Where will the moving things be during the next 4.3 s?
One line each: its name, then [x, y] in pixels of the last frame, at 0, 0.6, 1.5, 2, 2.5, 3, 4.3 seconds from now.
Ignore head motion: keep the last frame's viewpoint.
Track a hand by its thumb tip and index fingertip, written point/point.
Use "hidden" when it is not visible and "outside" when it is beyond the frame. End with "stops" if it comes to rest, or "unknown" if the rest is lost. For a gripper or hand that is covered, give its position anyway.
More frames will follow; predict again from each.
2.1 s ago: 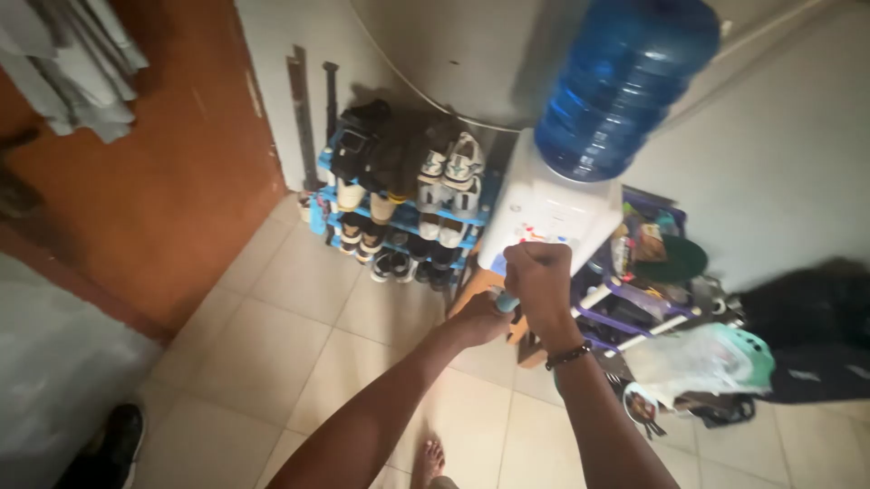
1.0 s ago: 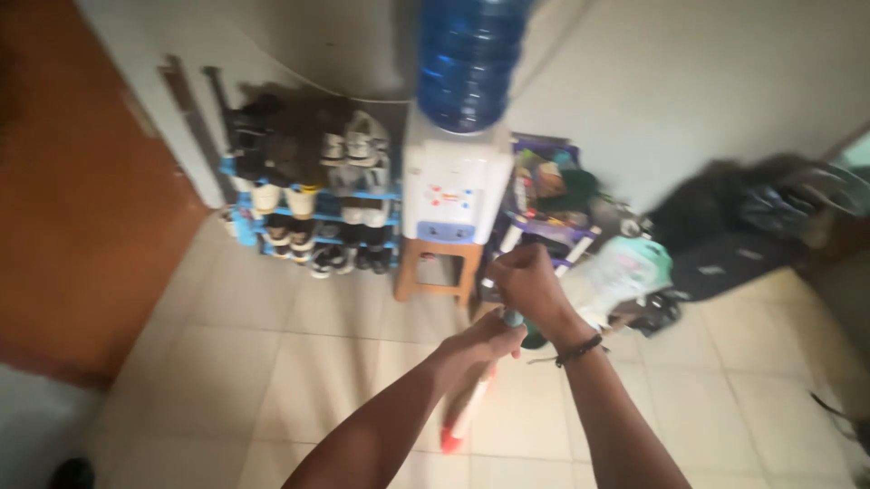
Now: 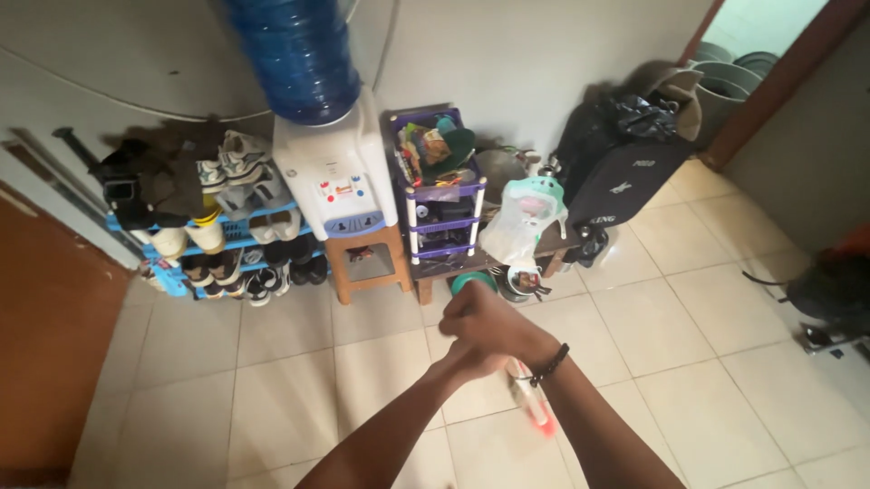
red and white broom with blue grip: [519, 380] [532, 374] [624, 365] [672, 360] [718, 316] [729, 387] [742, 273]
left hand: [513, 347]/[517, 328] [539, 340]/[547, 328] [572, 345]/[579, 327] [652, 333]/[648, 321] [682, 340]/[669, 336] [691, 346]/[695, 341] [728, 280]/[728, 252]
right hand: [449, 324]/[475, 326] [481, 316]/[506, 317] [546, 309]/[570, 311] [699, 274]/[731, 284] [674, 362]/[684, 361] [818, 300]/[861, 301] [770, 208]/[790, 211]

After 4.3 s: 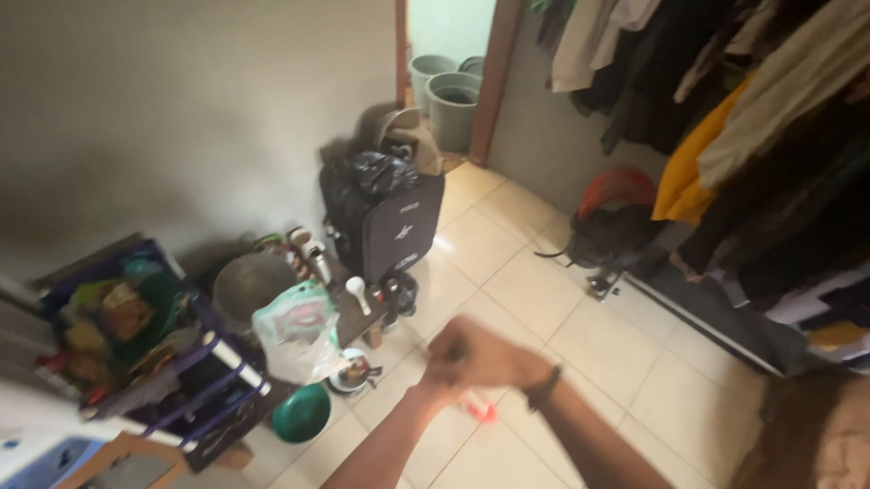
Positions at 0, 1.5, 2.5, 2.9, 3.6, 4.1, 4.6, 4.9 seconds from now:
red and white broom with blue grip: [470, 401] [471, 415] outside [694, 405] [764, 428] [683, 299] [749, 368] [669, 283]
left hand: [482, 370]/[473, 335] [531, 337]/[524, 343] outside outside outside [775, 381]/[755, 382] [865, 405]/[867, 407] [779, 363]/[754, 364]
right hand: [438, 372]/[460, 364] [496, 291]/[529, 302] outside outside outside outside outside outside/[867, 330]

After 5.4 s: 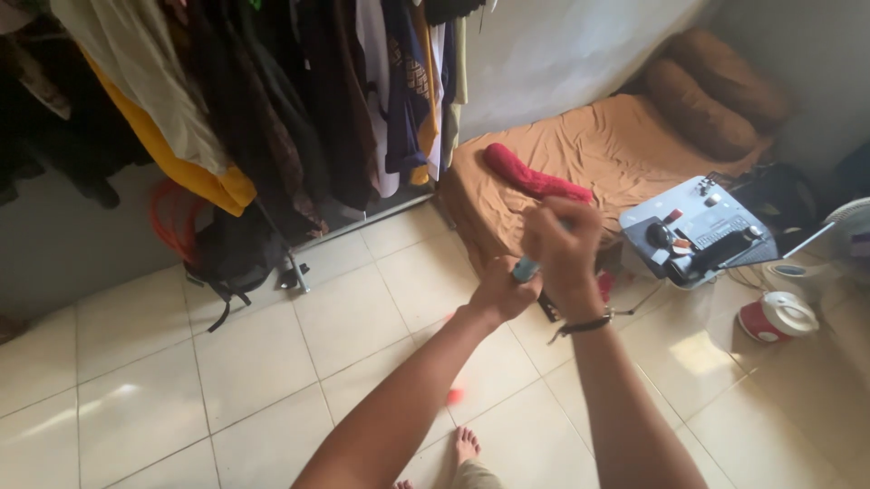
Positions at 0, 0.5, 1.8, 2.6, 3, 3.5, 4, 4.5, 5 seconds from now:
red and white broom with blue grip: [523, 270] [413, 333] [373, 223] [398, 171] [490, 130] [409, 160] [485, 132] [339, 207] [312, 227]
left hand: [537, 277]/[531, 285] [493, 275]/[486, 284] [467, 170]/[460, 190] [459, 147]/[454, 158] [483, 111]/[476, 96] [458, 114]/[454, 129] [472, 94]/[469, 94] [380, 164]/[378, 179] [295, 177]/[304, 194]
right hand: [534, 211]/[541, 239] [507, 220]/[523, 237] [464, 97]/[476, 111] [473, 68]/[486, 75] [460, 43]/[456, 49] [454, 49]/[460, 60] [443, 40]/[452, 51] [368, 102]/[380, 114] [211, 132]/[246, 139]

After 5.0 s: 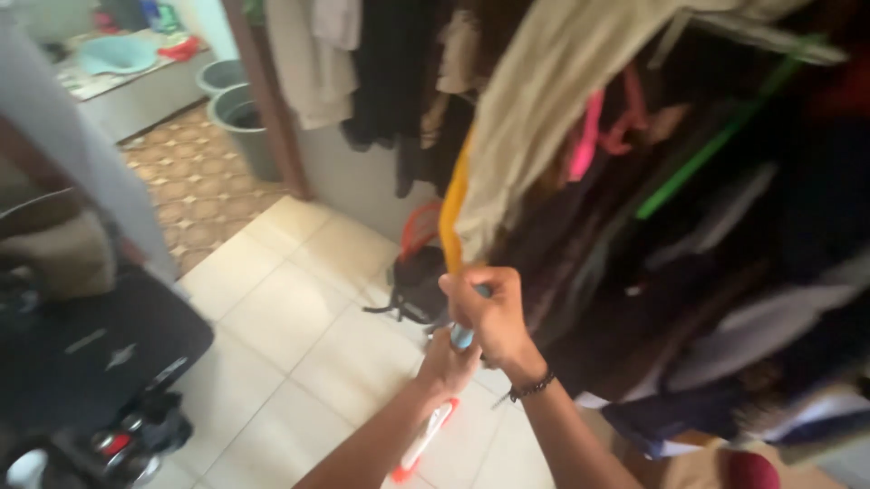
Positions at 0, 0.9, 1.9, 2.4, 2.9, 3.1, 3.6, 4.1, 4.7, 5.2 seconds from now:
red and white broom with blue grip: [438, 414] [337, 333] [361, 225] [311, 172] [329, 187] [300, 172] [216, 152] [219, 151] [226, 106] [216, 76]
left hand: [485, 333]/[478, 347] [393, 268]/[387, 286] [387, 190]/[387, 195] [366, 185]/[364, 180] [324, 149]/[326, 157] [303, 142]/[303, 146] [268, 141]/[261, 139] [228, 114]/[226, 118] [216, 79]/[217, 83] [196, 96]/[213, 94]
right hand: [445, 280]/[462, 313] [336, 173]/[354, 209] [334, 104]/[348, 127] [344, 133]/[349, 147] [268, 73]/[291, 88] [242, 93]/[265, 102] [203, 94]/[223, 102] [162, 67]/[179, 72] [147, 10]/[175, 20] [163, 60]/[179, 65]

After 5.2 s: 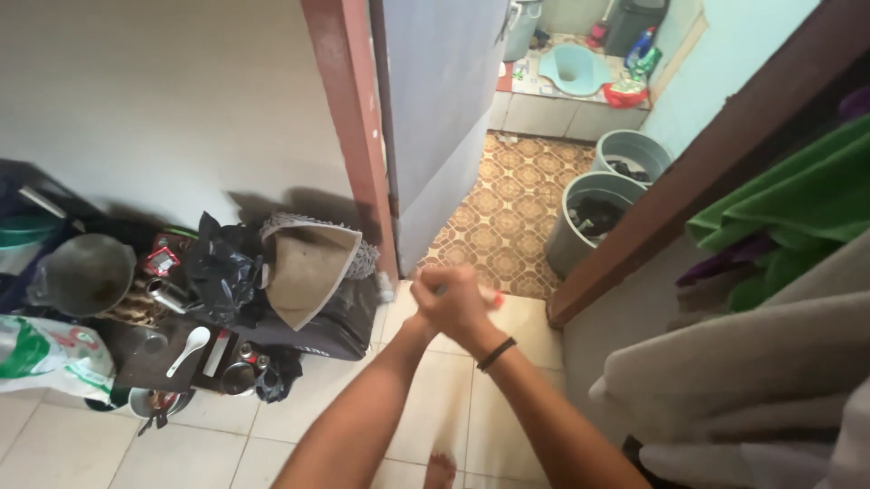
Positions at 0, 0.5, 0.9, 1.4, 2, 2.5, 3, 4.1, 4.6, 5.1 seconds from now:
red and white broom with blue grip: [487, 297] [394, 427] outside outside outside outside outside hidden hidden hidden
left hand: [465, 271]/[485, 280] [426, 333]/[424, 327] [323, 386]/[324, 370] outside outside outside outside outside outside unknown
right hand: [416, 275]/[428, 291] [348, 293]/[360, 294] [149, 408]/[187, 427] outside unknown

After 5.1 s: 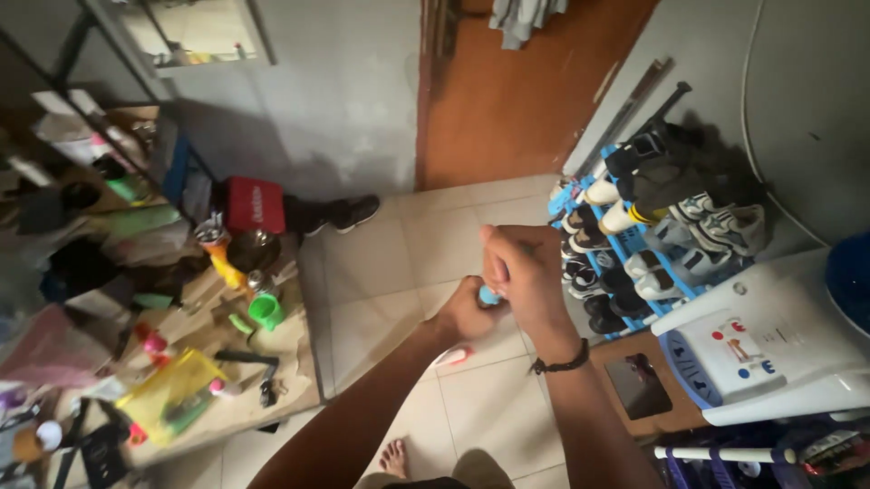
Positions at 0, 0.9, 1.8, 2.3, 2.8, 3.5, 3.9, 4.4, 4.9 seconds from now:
red and white broom with blue grip: [454, 353] [493, 204] [524, 125] [546, 161] [650, 292] outside outside outside outside
left hand: [509, 310]/[503, 297] [530, 191]/[518, 193] [573, 127]/[568, 136] [592, 207]/[597, 208] [627, 357]/[609, 350] outside outside outside outside
right hand: [488, 232]/[509, 277] [533, 75]/[538, 106] [573, 16]/[570, 33] [623, 87]/[625, 105] [770, 231]/[726, 235] [728, 445]/[704, 454] outside outside unknown

